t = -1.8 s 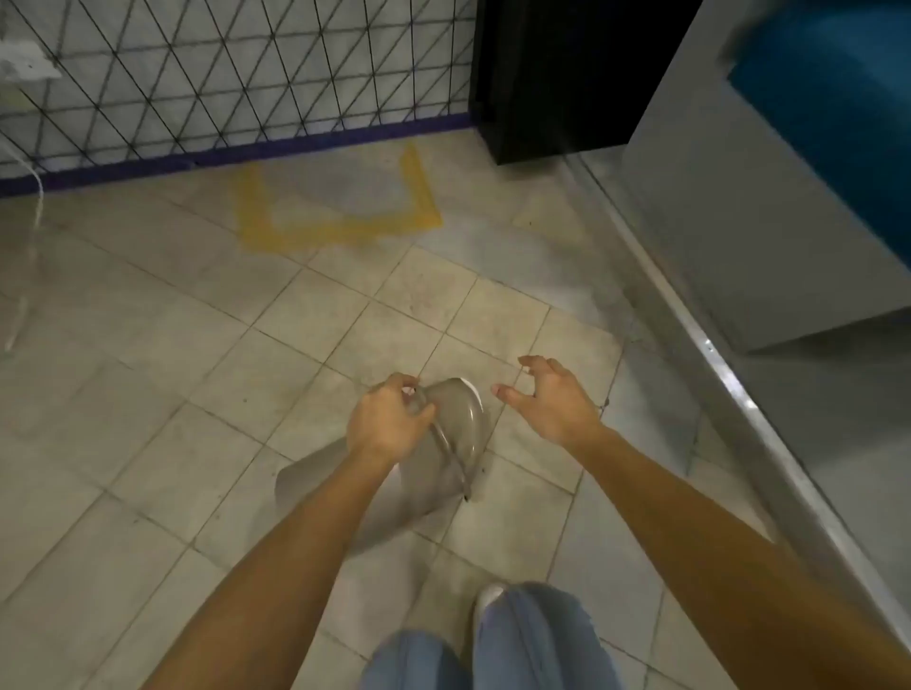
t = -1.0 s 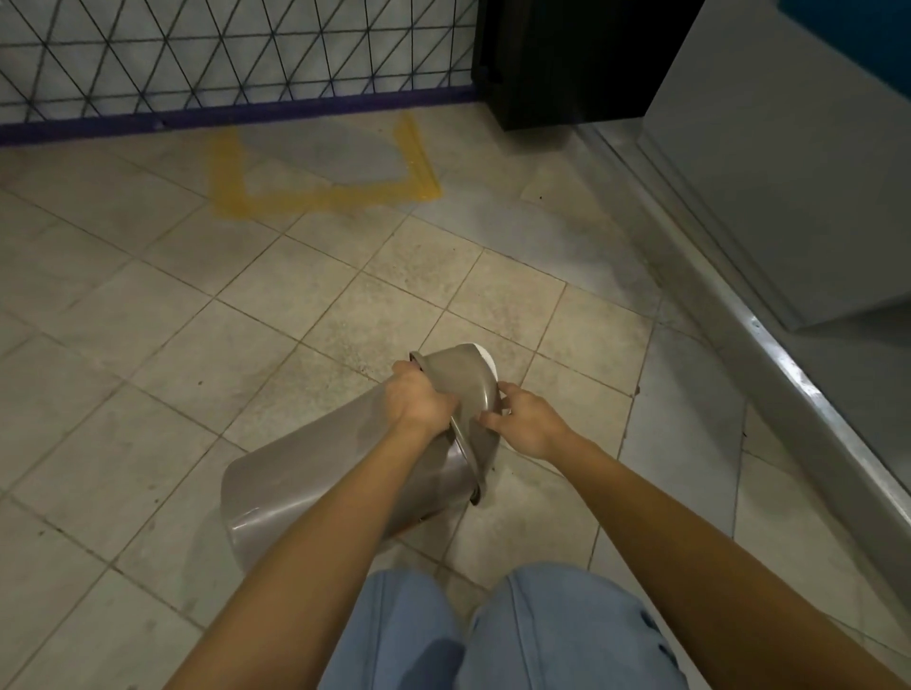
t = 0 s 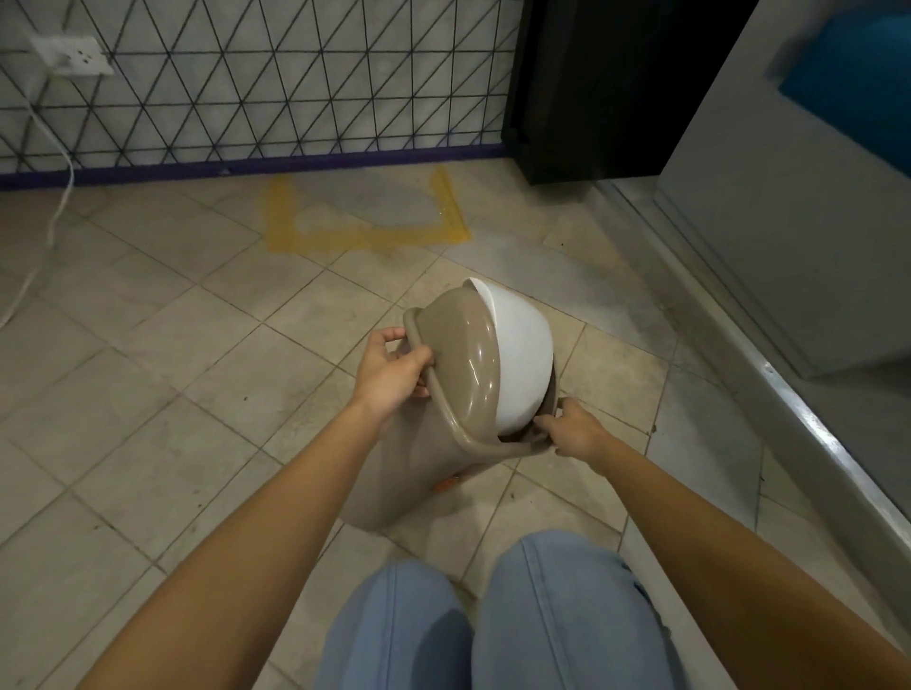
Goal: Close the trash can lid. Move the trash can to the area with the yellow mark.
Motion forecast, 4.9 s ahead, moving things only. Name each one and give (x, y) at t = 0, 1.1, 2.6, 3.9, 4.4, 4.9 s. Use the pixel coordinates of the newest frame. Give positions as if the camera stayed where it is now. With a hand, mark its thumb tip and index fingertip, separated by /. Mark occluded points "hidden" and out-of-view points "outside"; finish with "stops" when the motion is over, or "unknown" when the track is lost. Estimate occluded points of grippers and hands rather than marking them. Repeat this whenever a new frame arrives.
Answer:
beige trash can with white swing lid: (448, 398) (427, 410) (405, 382) (378, 256) (386, 231) (384, 225)
left hand: (429, 355)/(409, 333) (344, 383)/(341, 357) (390, 442)/(324, 352) (366, 310)/(312, 256) (374, 282)/(322, 230) (362, 271)/(318, 245)
right hand: (532, 415)/(552, 405) (492, 431)/(520, 389) (451, 436)/(491, 330) (415, 305)/(440, 224) (425, 276)/(446, 203) (417, 263)/(440, 227)

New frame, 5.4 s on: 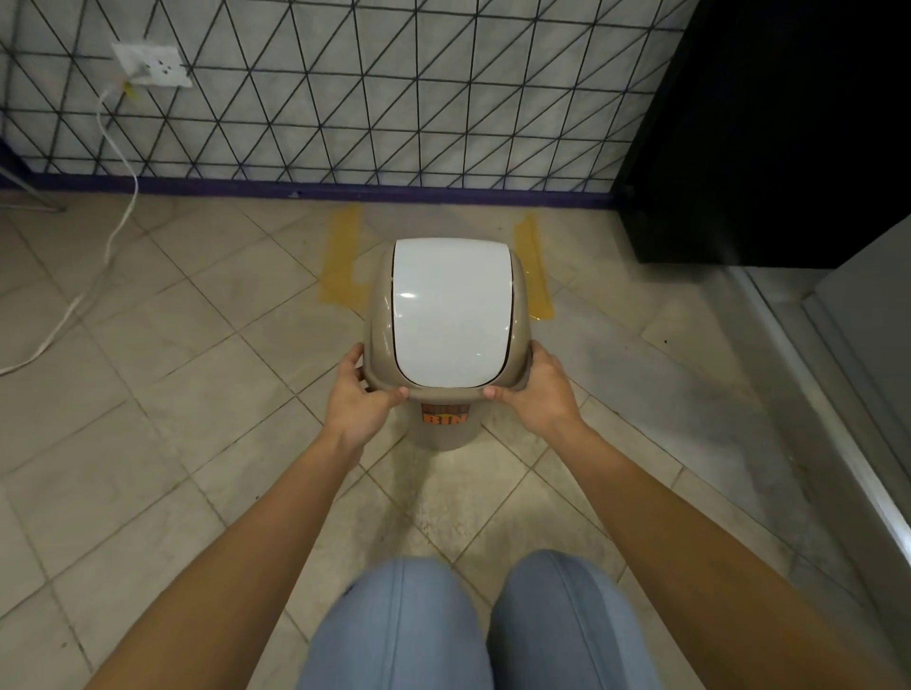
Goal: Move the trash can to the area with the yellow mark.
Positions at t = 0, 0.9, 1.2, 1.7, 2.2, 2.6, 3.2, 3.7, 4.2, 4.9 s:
beige trash can with white swing lid: (448, 339) (440, 275) (441, 251) (441, 222) (436, 199) (431, 183) (434, 157) (438, 133) (440, 123) (438, 121)
left hand: (407, 388)/(360, 341) (403, 313)/(363, 276) (407, 290)/(368, 254) (411, 256)/(377, 218) (404, 231)/(381, 185) (401, 217)/(382, 172) (405, 186)/(387, 142) (413, 163)/(393, 124) (419, 152)/(396, 97) (418, 149)/(388, 100)
right hand: (479, 388)/(521, 336) (468, 316)/(501, 279) (469, 289)/(501, 251) (467, 260)/(507, 214) (461, 242)/(496, 179) (458, 222)/(490, 163) (459, 191)/(489, 133) (462, 164)/(487, 111) (463, 153)/(487, 101) (457, 149)/(489, 105)

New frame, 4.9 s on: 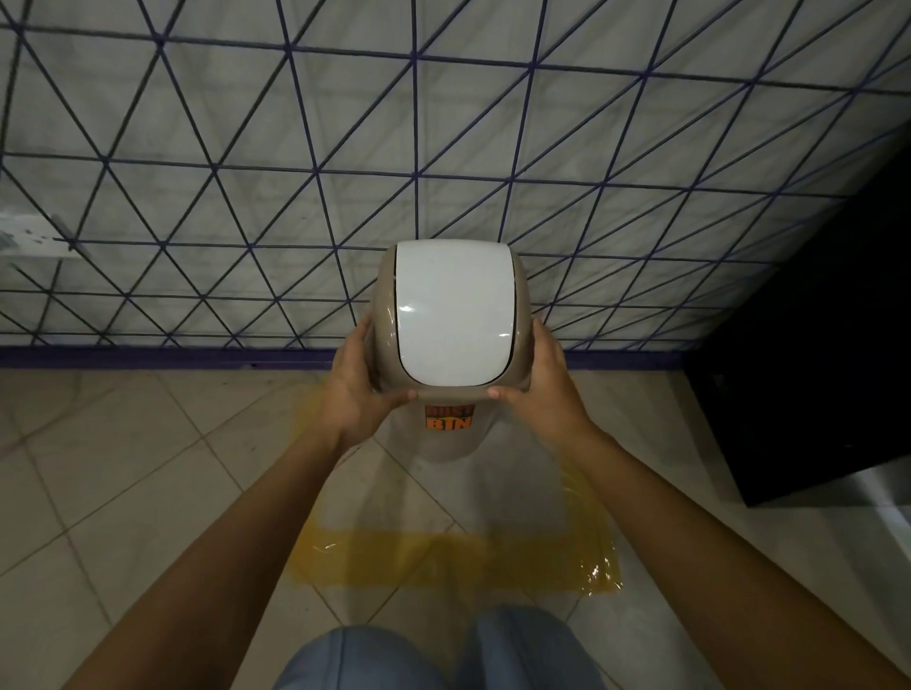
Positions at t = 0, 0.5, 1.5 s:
left hand: (418, 393)/(369, 310) (421, 394)/(383, 336) (420, 396)/(375, 341)

